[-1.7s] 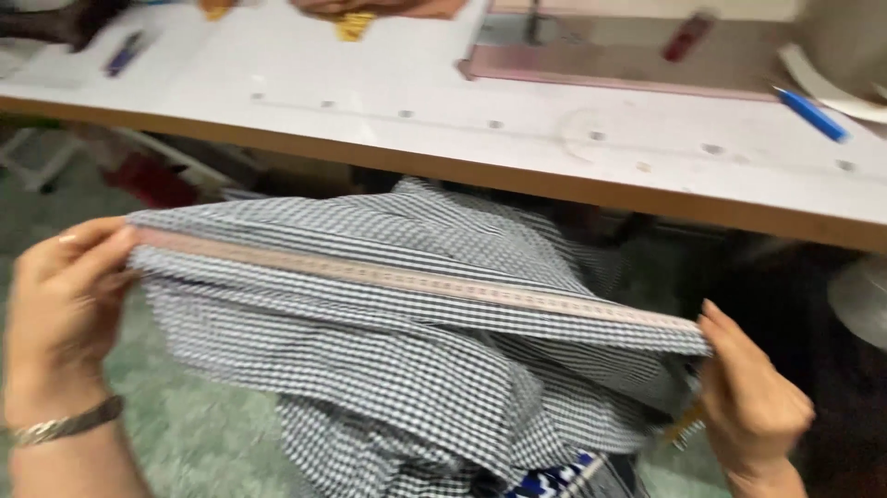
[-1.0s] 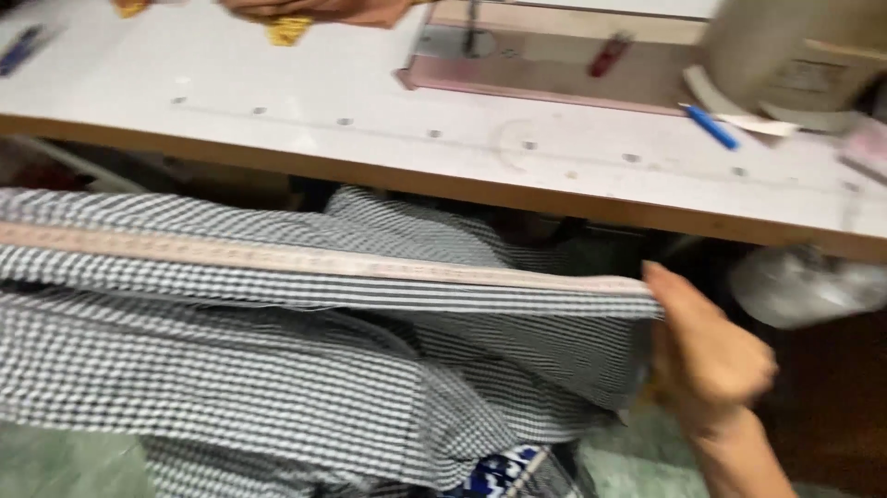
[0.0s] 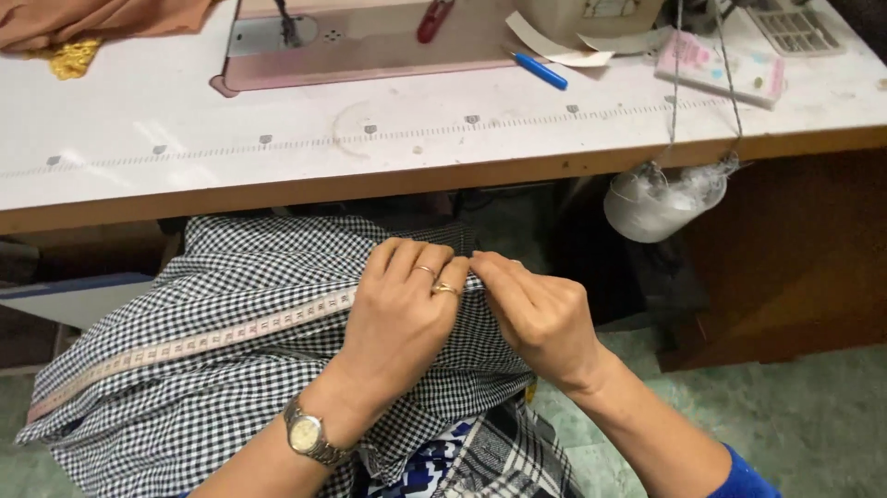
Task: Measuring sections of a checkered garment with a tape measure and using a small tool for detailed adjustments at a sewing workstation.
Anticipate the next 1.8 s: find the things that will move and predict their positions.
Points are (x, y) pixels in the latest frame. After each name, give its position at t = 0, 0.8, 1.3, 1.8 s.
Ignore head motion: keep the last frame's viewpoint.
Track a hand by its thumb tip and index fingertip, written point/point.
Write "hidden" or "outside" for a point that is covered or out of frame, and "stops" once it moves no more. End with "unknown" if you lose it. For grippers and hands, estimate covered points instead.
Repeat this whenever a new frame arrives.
black-and-white checkered garment: (284, 353) (350, 335) (335, 342) (329, 330)
pale pink tape measure: (277, 321) (390, 308) (354, 329) (400, 298)
left hand: (463, 268)/(461, 265) (343, 308)/(360, 297) (293, 321)/(313, 319) (276, 339)/(298, 331)
right hand: (488, 273)/(470, 260) (509, 327)/(522, 299) (464, 362)/(469, 343) (526, 242)/(529, 248)

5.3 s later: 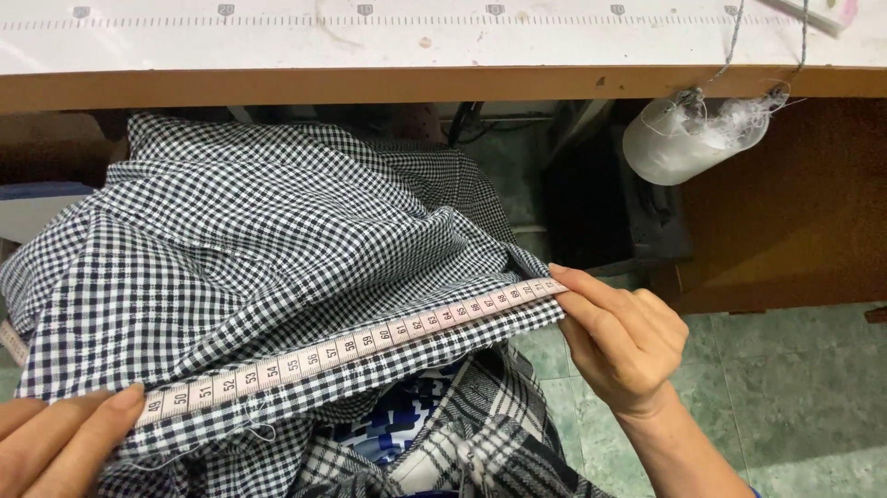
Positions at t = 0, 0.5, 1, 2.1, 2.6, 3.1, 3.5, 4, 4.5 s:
black-and-white checkered garment: (284, 284) (288, 283) (280, 282) (282, 284) (325, 280) (373, 306) (330, 261) (315, 274) (366, 282)
pale pink tape measure: (353, 346) (356, 349) (353, 350) (328, 275) (334, 264) (482, 190) (443, 261) (446, 318) (422, 222)
right hand: (556, 295)/(558, 293) (562, 298)/(573, 304) (565, 299)/(577, 304) (517, 264)/(515, 260) (540, 266)/(531, 262) (530, 311)/(530, 297) (529, 262)/(530, 237) (492, 254)/(474, 223) (605, 245)/(593, 248)

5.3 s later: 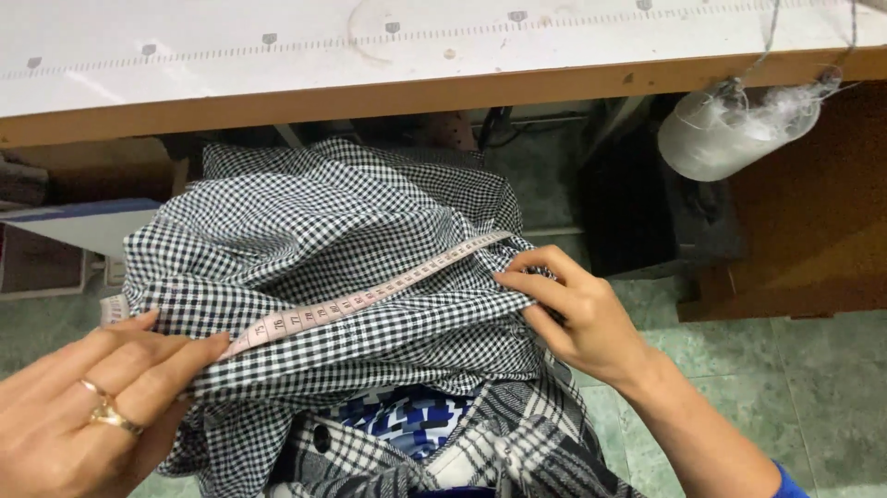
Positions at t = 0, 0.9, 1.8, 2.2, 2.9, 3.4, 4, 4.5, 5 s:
pale pink tape measure: (346, 304) (403, 350) (411, 348) (414, 349) (409, 348) (399, 351) (414, 306) (365, 320) (375, 320)
left hand: (176, 380)/(224, 339) (248, 363)/(268, 358) (235, 420)/(265, 371) (222, 396)/(261, 365) (232, 413)/(269, 369) (266, 365)/(249, 379) (343, 344)/(339, 281) (539, 282)/(528, 310) (548, 281)/(535, 308)
right hand: (531, 299)/(500, 281) (595, 337)/(588, 318) (583, 323)/(592, 318) (583, 325)/(595, 320) (590, 305)/(580, 302) (585, 313)/(573, 306) (569, 287)/(553, 285) (563, 296)/(554, 293) (565, 296)/(560, 294)

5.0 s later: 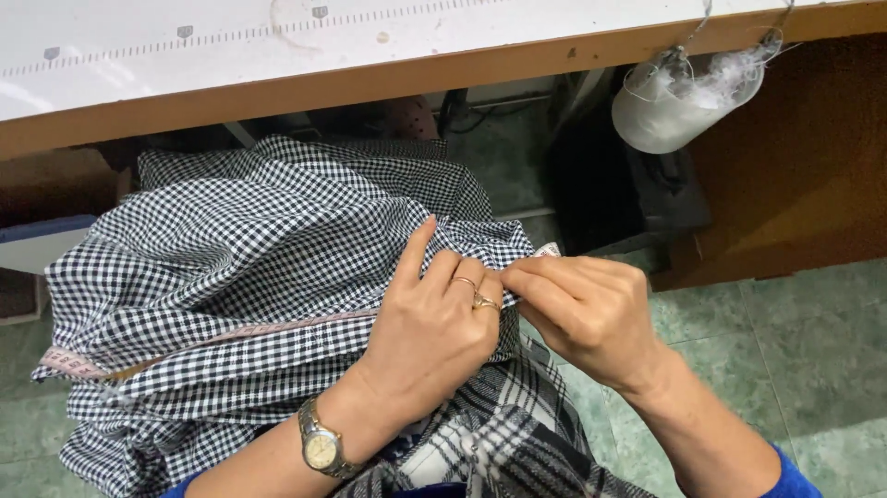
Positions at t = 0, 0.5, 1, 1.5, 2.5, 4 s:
black-and-white checkered garment: (270, 290) (277, 288) (298, 277) (288, 279) (292, 289) (278, 291)
pale pink tape measure: (312, 321) (290, 327) (375, 295) (359, 290) (310, 253) (291, 203)
left hand: (490, 264)/(482, 293) (436, 288)/(442, 307) (316, 334)/(315, 332) (250, 363)/(271, 336) (186, 329)/(186, 306) (178, 219)/(205, 206)
right hand: (509, 278)/(505, 276) (522, 266)/(501, 244) (492, 257)/(502, 257) (471, 250)/(460, 232) (455, 242)/(440, 191) (639, 206)/(604, 180)

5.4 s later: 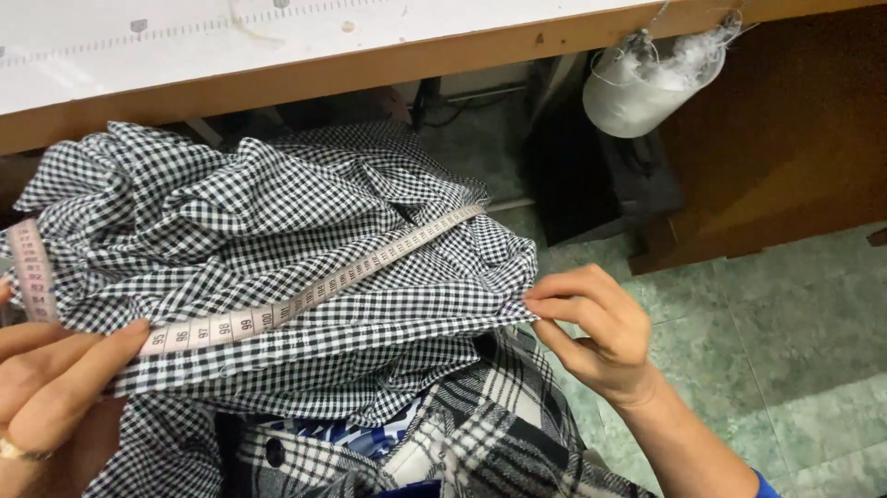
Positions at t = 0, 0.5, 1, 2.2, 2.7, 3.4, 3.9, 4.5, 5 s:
black-and-white checkered garment: (277, 277) (265, 283) (267, 296) (242, 307) (275, 289) (280, 286) (262, 268) (242, 282) (256, 282)
pale pink tape measure: (284, 311) (270, 333) (259, 352) (257, 346) (310, 376) (336, 339) (278, 308) (261, 267) (240, 282)
right hand: (533, 308)/(535, 313) (486, 353)/(500, 334) (546, 252)/(547, 286) (436, 274)/(434, 269) (510, 308)/(512, 333) (500, 150)/(507, 172) (520, 99)/(513, 112) (487, 128)/(475, 161) (449, 268)/(450, 283)

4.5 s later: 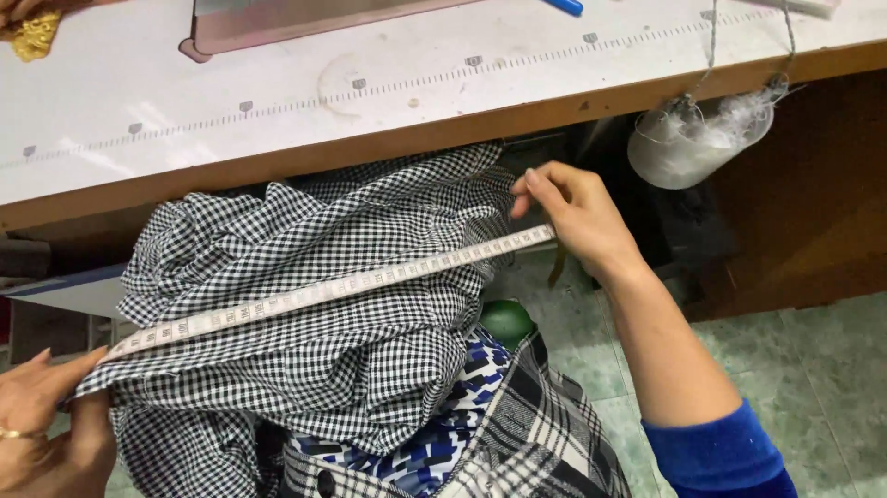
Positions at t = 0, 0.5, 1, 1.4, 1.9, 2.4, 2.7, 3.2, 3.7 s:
black-and-white checkered garment: (305, 304) (316, 305) (319, 310) (313, 307) (311, 309) (301, 325) (305, 322) (290, 314) (290, 320)
pale pink tape measure: (326, 290) (305, 304) (292, 302) (286, 300) (275, 298) (295, 330) (302, 344) (292, 359) (285, 364)
left hand: (92, 371)/(100, 350) (80, 353)/(88, 326) (76, 341)/(86, 316) (76, 344)/(85, 318) (64, 350)/(72, 324) (47, 416)/(79, 373) (59, 446)/(99, 407) (38, 468)/(84, 421) (30, 474)/(79, 431)
right hand: (527, 172)/(515, 201) (489, 299)/(490, 314) (474, 312)/(482, 300) (479, 305)/(468, 294) (470, 297)/(457, 282) (513, 280)/(503, 272) (507, 276)/(506, 275) (502, 284)/(506, 283) (487, 287)/(489, 286)

